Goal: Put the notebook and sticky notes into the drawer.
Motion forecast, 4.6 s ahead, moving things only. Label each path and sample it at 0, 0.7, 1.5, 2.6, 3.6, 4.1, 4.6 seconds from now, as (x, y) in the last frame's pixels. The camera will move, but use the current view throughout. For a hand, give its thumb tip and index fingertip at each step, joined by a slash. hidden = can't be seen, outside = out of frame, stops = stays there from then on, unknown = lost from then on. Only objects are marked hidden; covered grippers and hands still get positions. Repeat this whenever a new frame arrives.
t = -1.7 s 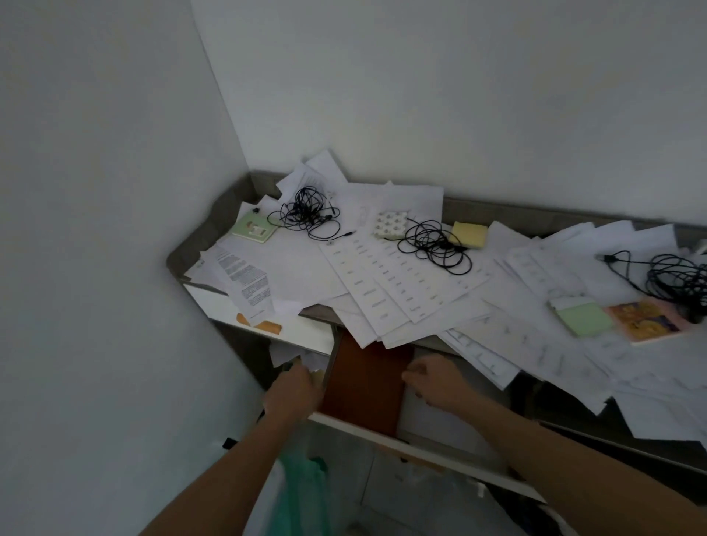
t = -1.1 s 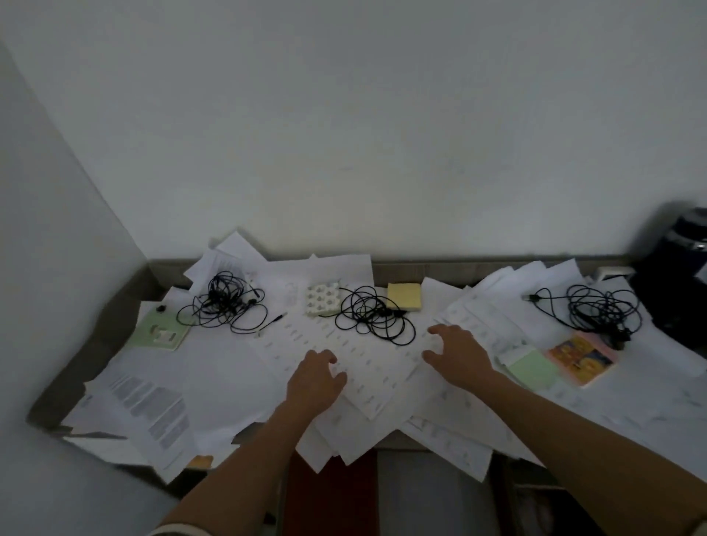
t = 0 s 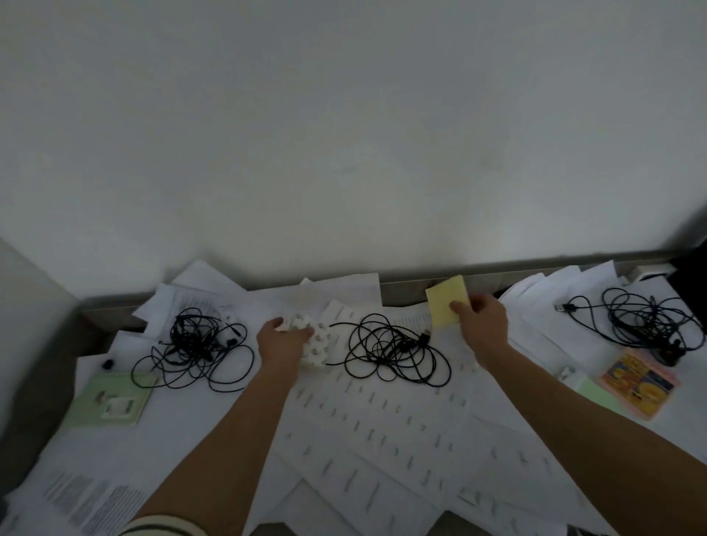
white patterned notepad: (309, 341) (251, 469) (102, 494) (290, 404) hidden hidden hidden
yellow sticky note pad: (447, 301) (250, 437) (83, 470) (285, 372) (518, 402) (521, 403) (524, 425)
green spiral notebook: (112, 398) (112, 398) (97, 403) (310, 390) (525, 429) (528, 434) (534, 437)
green sticky note pad: (591, 392) (591, 392) (591, 392) (591, 392) (576, 403) (567, 367) (525, 399)
left hand: (312, 328)/(289, 323) (209, 435)/(242, 422) (68, 475)/(88, 461) (266, 372)/(281, 362) (506, 402)/(489, 390) (479, 381)/(501, 386) (514, 393)/(505, 385)
right hand: (453, 303)/(462, 303) (274, 442)/(284, 431) (112, 385)/(126, 387) (333, 391)/(333, 381) (581, 406)/(586, 374) (589, 354)/(578, 355) (619, 360)/(630, 349)

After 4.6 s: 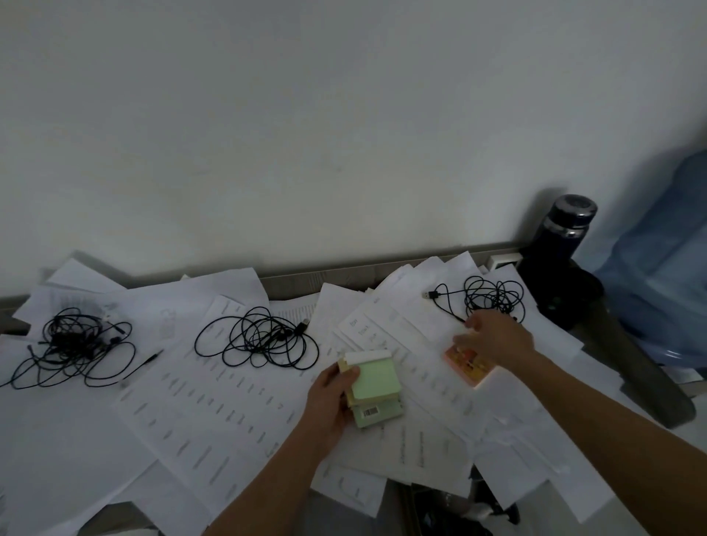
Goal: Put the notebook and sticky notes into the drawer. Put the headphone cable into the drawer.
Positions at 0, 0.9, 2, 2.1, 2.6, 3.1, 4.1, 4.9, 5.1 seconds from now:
yellow sticky note pad: (365, 398) (346, 384) hidden hidden hidden hidden hidden hidden hidden
green spiral notebook: (378, 409) (376, 414) outside outside hidden hidden hidden hidden hidden
green sticky note pad: (373, 376) (357, 382) hidden hidden hidden hidden hidden hidden hidden
pink cartoon notebook: (471, 361) (388, 364) outside outside outside stops
tangled black cable: (488, 298) (488, 298) (488, 298) (488, 298) (488, 298) (488, 298) (477, 296) (404, 311) (336, 400)
left hand: (357, 370)/(360, 365) (330, 355)/(360, 361) outside outside outside outside (315, 393)/(306, 381) (289, 392)/(286, 375) (226, 421)/(225, 407)
right hand: (452, 337)/(466, 328) (390, 331)/(384, 326) (379, 448)/(374, 447) (384, 478)/(380, 476) outside outside (458, 316)/(502, 276) (389, 283)/(396, 265) (316, 369)/(318, 347)

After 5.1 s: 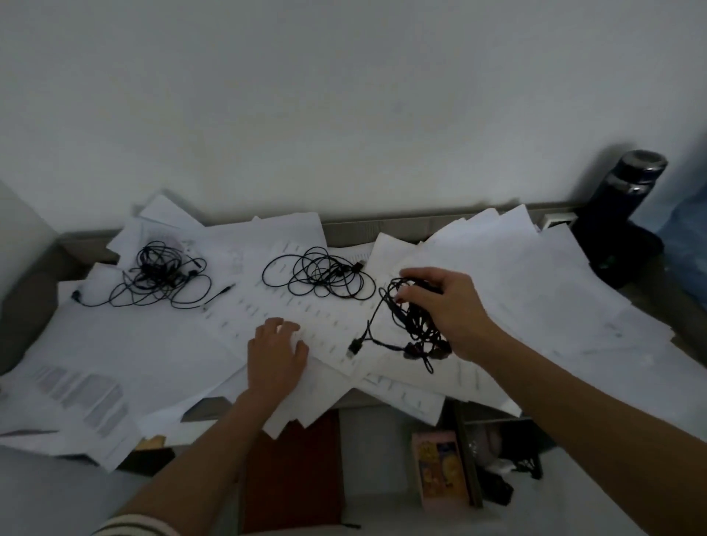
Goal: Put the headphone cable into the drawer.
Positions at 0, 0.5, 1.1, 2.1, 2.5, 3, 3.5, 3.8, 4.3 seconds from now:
tangled black cable: (411, 320) (357, 470) (372, 479) stops
looped black cable: (320, 273) (320, 273) (320, 273) (344, 285) (358, 362) (374, 458) (375, 464) stops
left hand: (302, 342)/(296, 333) (279, 371)/(274, 346) (291, 334)/(272, 318) (320, 288)/(333, 280) (372, 420)/(376, 389) (355, 491)/(356, 488) (358, 446)/(359, 424) (271, 380)/(271, 372) (164, 329)/(119, 311)
right hand: (397, 290)/(398, 273) (360, 467)/(362, 444) (378, 319)/(380, 294) (388, 307)/(393, 295) (388, 309)/(393, 296) (387, 310)/(392, 294) (386, 317)/(383, 298) (337, 315)/(335, 295) (250, 313)/(253, 286)

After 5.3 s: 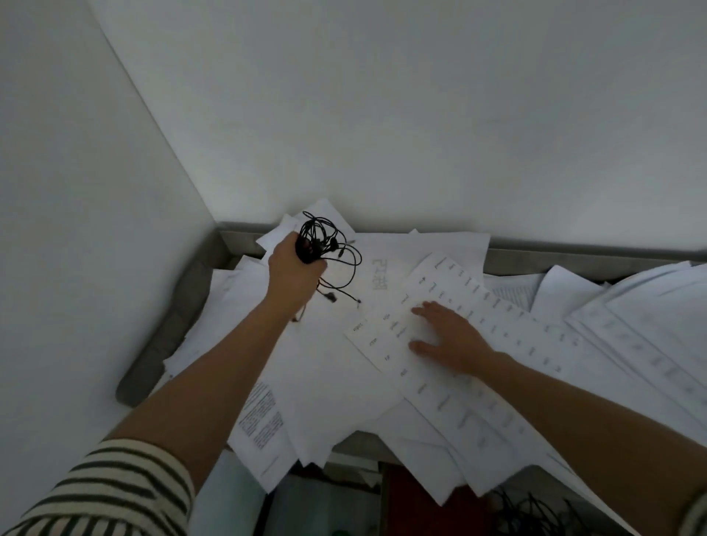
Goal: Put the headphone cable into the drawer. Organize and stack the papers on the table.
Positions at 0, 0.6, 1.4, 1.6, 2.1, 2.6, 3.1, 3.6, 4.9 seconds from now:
white-fronted drawer: (481, 514) (481, 514) (481, 514) (481, 514) (481, 514) (494, 518) (510, 498) (497, 479) hidden
tangled black headphone cable: (321, 245) (558, 479) outside outside outside outside outside hidden hidden
stack of white papers: (652, 337) (652, 337) (652, 337) (652, 337) (652, 337) (652, 337) (652, 337) (652, 337) (650, 359)
left hand: (320, 264)/(311, 257) (551, 497)/(549, 487) outside outside outside outside outside/(455, 470) (443, 486)/(442, 457) (705, 343)/(653, 342)
right hand: (410, 340)/(415, 307) (594, 472)/(585, 441) outside (560, 533)/(538, 493) outside outside outside/(646, 498) (594, 517)/(627, 456) outside

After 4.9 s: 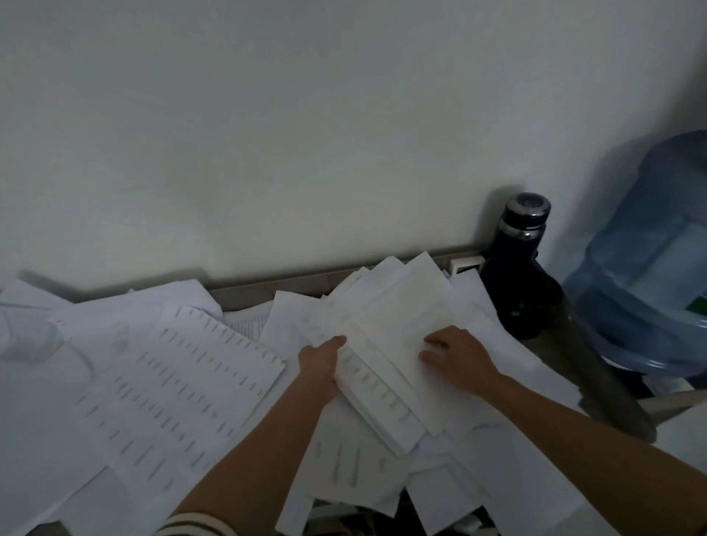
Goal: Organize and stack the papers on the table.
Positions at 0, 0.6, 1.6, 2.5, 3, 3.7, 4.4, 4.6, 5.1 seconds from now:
stack of white papers: (398, 348) (402, 376) (405, 384) (328, 293) (333, 301) (309, 401) (295, 402) (307, 402) (306, 409)
blank white paper sheet: hidden hidden hidden hidden hidden (376, 377) (373, 264) (359, 267) (311, 396)
paper with printed contents list: hidden hidden hidden (451, 361) (451, 361) (458, 357) (354, 396) stops
left hand: (350, 337)/(336, 343) (347, 352)/(344, 347) (369, 352)/(359, 346) (294, 281)/(284, 261) (310, 322)/(295, 284) (282, 381)/(275, 375) (259, 394)/(258, 391) (271, 391)/(271, 386) (248, 345)/(273, 352)
right hand: (421, 354)/(426, 342) (447, 325)/(462, 305) (435, 319)/(435, 324) (370, 285)/(368, 271) (367, 302)/(365, 263) (478, 332)/(493, 322) (427, 234)/(432, 230) (427, 265)/(433, 256) (349, 431)/(360, 433)

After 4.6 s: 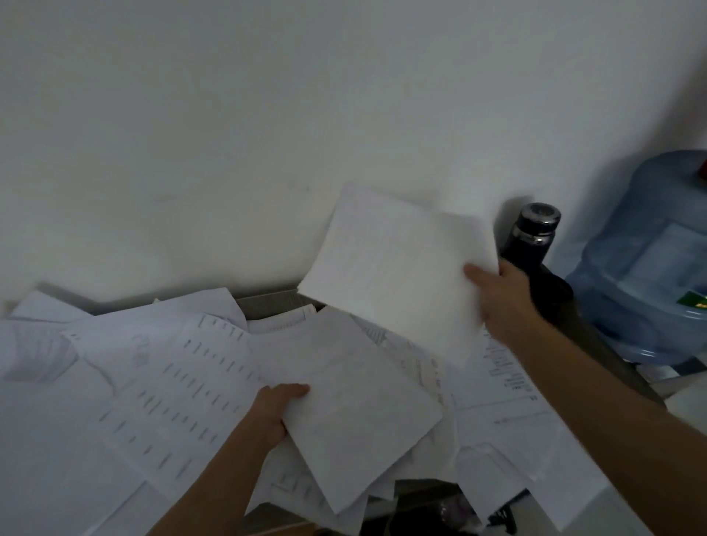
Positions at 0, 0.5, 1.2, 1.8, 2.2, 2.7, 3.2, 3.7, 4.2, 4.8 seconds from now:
stack of white papers: (348, 403) (349, 410) (365, 422) (367, 427) (359, 428) (352, 430) (351, 429) (326, 465) (319, 473) (315, 469)
blank white paper sheet: (403, 271) (355, 397) (375, 412) (373, 416) hidden hidden hidden hidden hidden hidden
paper with printed contents list: (497, 381) (497, 381) (475, 347) (460, 263) (376, 418) (371, 418) (373, 416) (322, 452) hidden hidden
plain white paper sheets: hidden hidden hidden (520, 382) (520, 382) (487, 369) (472, 301) (379, 392) (374, 407) (387, 400)
paper with printed grid: hidden hidden hidden hidden hidden hidden (506, 380) (506, 380) (478, 377) (472, 258)
left hand: (311, 396)/(309, 391) (289, 350)/(307, 358) (333, 390)/(323, 386) (319, 355)/(322, 367) (330, 384)/(327, 380) (317, 392)/(311, 383) (317, 394)/(311, 384) (309, 344)/(323, 368) (316, 389)/(309, 382) (316, 390)/(309, 384)
right hand: (463, 268)/(467, 260) (395, 428)/(402, 431) (475, 347)/(487, 350) (487, 246)/(488, 244) (389, 376)/(389, 380) (500, 375)/(531, 348) (500, 280)/(502, 272) (408, 372)/(409, 365) (479, 371)/(510, 336) (483, 251)/(496, 246)

